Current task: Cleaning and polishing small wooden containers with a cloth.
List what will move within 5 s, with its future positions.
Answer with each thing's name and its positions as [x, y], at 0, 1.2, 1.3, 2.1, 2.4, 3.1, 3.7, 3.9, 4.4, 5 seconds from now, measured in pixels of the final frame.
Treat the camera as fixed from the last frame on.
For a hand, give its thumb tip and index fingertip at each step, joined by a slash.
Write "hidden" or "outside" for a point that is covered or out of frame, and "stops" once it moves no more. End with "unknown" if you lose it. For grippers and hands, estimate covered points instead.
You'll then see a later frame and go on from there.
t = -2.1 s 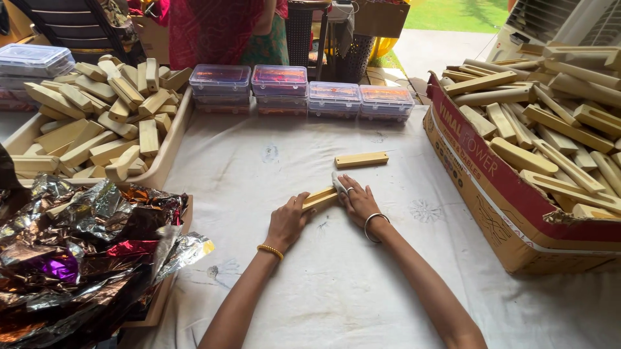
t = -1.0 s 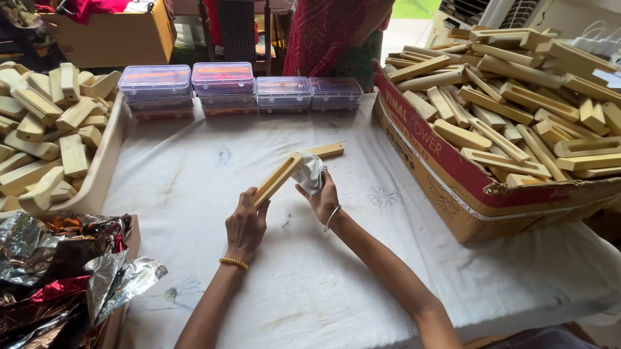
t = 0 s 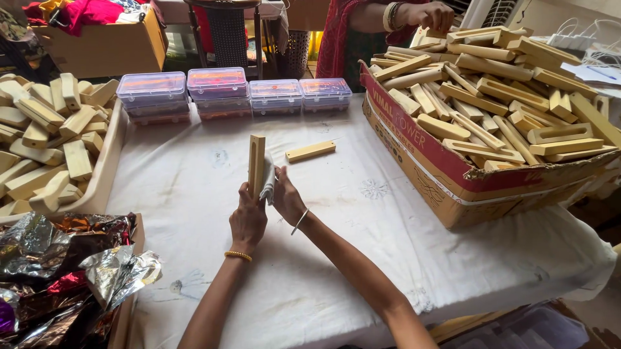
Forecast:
small slotted wooden container: [256, 168] [301, 175] [296, 179] [298, 185] [297, 185] [294, 185] [291, 186] [298, 195] [295, 181] [301, 192]
small grey-white cloth: [269, 181] [299, 180] [296, 182] [299, 185] [297, 189] [290, 193] [290, 192] [319, 177] [290, 192] [312, 179]
left hand: [263, 197]/[247, 183] [293, 202]/[283, 192] [287, 200]/[273, 191] [296, 217]/[274, 183] [292, 218]/[279, 187] [287, 218]/[272, 183] [285, 217]/[275, 184] [285, 219]/[282, 190] [288, 216]/[279, 187] [294, 226]/[279, 184]
right hand: [289, 164]/[257, 162] [301, 154]/[298, 158] [285, 165]/[286, 170] [294, 164]/[295, 170] [288, 168]/[290, 172] [281, 176]/[283, 174] [279, 178]/[281, 178] [311, 162]/[313, 166] [280, 175]/[282, 176] [301, 167]/[302, 170]

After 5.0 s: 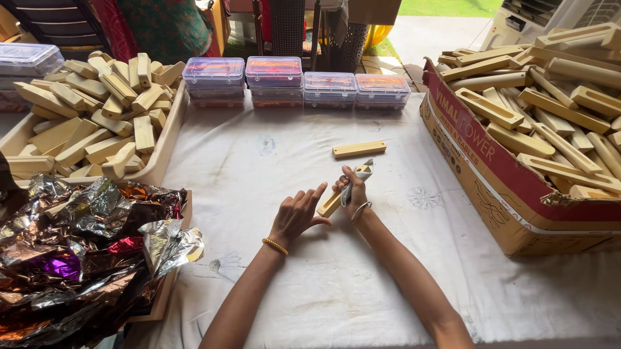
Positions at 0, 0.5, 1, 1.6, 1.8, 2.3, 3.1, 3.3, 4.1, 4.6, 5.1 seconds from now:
small slotted wooden container: [343, 192] [294, 187] [294, 203] [305, 198] [313, 205] [306, 195] [306, 195] [310, 197] [332, 182] [339, 187] [344, 192]
small grey-white cloth: [355, 180] [308, 196] [303, 202] [325, 178] [333, 178] [328, 171] [329, 183] [334, 172] [339, 178] [343, 178] [377, 165]
left hand: [332, 226]/[322, 182] [318, 223]/[310, 178] [293, 188]/[274, 206] [297, 183]/[289, 205] [304, 189]/[303, 222] [309, 191]/[286, 203] [310, 196]/[287, 206] [304, 188]/[297, 210] [321, 198]/[320, 213] [324, 202]/[324, 217] [328, 208]/[327, 210]
right hand: [345, 166]/[346, 169] [294, 211]/[302, 195] [300, 212]/[306, 196] [333, 176]/[321, 179] [339, 178]/[330, 174] [331, 168]/[323, 183] [330, 172]/[321, 182] [336, 165]/[324, 179] [335, 161]/[331, 169] [337, 165]/[337, 171] [368, 153]/[368, 162]

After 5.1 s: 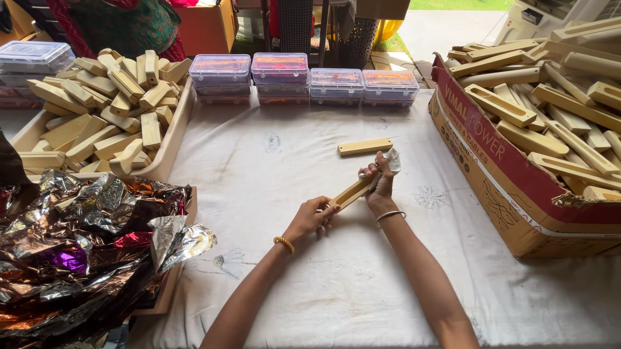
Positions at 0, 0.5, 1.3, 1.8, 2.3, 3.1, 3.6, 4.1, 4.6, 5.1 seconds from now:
small slotted wooden container: [354, 191] [349, 179] [347, 176] [355, 193] [357, 182] [346, 192] [354, 186] [352, 195] [324, 183] [302, 195]
small grey-white cloth: [388, 164] [348, 187] [340, 179] [395, 161] [355, 178] [382, 167] [364, 178] [370, 169] [332, 184] [317, 195]
left hand: [338, 208]/[337, 209] [341, 211]/[332, 206] [319, 190]/[337, 216] [328, 196]/[335, 222] [326, 195]/[341, 217] [326, 199]/[333, 214] [337, 213]/[329, 210] [344, 231]/[324, 220] [313, 197]/[313, 179] [283, 186]/[290, 167]
right hand: [379, 152]/[379, 161] [331, 173]/[338, 179] [341, 167]/[338, 176] [393, 148]/[390, 162] [352, 164]/[352, 177] [376, 155]/[375, 166] [356, 159]/[359, 167] [356, 164]/[359, 171] [313, 195]/[330, 179] [308, 211]/[323, 189]

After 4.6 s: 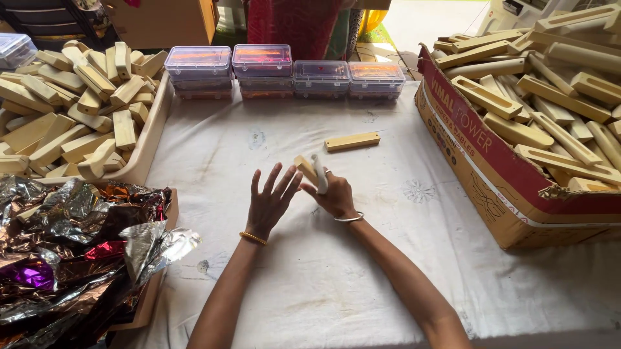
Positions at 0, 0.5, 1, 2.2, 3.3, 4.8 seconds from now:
small slotted wooden container: [311, 174] [289, 186] [310, 192] [309, 182] stops
small grey-white cloth: [319, 174] [304, 186] [333, 167] [334, 158] [308, 178] [329, 171]
left hand: [300, 188]/[300, 170] [270, 178]/[276, 158] [299, 203]/[297, 209] [300, 193]/[290, 177] [305, 194]/[296, 181] [306, 197]/[296, 185]
right hand: [301, 186]/[317, 169] [295, 203]/[310, 180] [332, 167]/[331, 169] [333, 154]/[332, 179] [315, 181]/[318, 174] [330, 177]/[335, 170]

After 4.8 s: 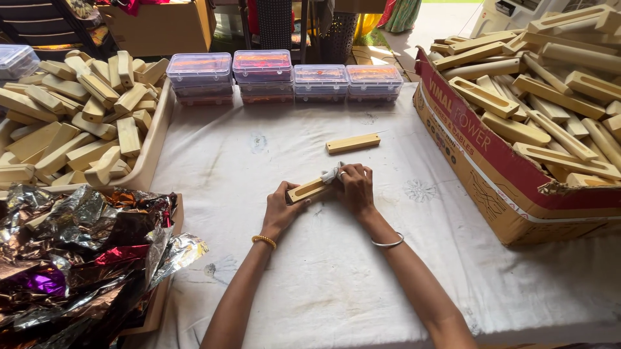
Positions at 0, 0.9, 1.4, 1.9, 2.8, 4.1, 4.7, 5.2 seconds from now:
small grey-white cloth: [332, 174] [318, 179] [309, 182] [314, 194] [325, 185] [307, 186] [320, 178] [317, 181]
right hand: [333, 181]/[338, 173] [312, 192]/[315, 180] [311, 191]/[312, 190] [311, 190]/[317, 184] [322, 182]/[329, 180] [307, 190]/[313, 183] [322, 184]/[324, 178] [330, 183]/[319, 177]

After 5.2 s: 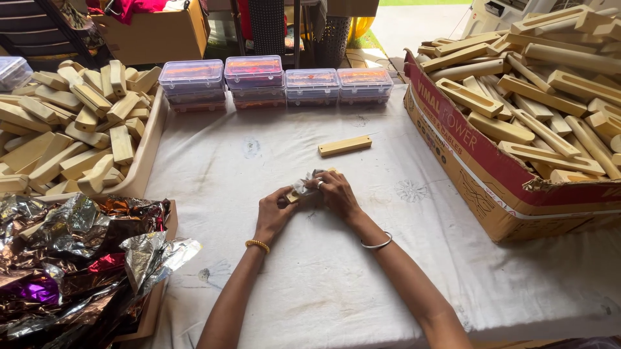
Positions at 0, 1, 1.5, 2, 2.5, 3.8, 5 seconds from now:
small grey-white cloth: [306, 185] [319, 174] [308, 182] [293, 189] [297, 190] [312, 180] [302, 184]
left hand: [296, 204]/[291, 187] [298, 203]/[293, 186] [293, 203]/[290, 185] [292, 203]/[289, 191] [290, 204]/[286, 182] [297, 202]/[280, 179] [298, 200]/[290, 188]
right hand: [319, 187]/[308, 181] [320, 178]/[321, 173] [307, 187]/[309, 181] [296, 198]/[297, 187] [298, 197]/[296, 189] [312, 188]/[311, 174] [291, 202]/[293, 178]

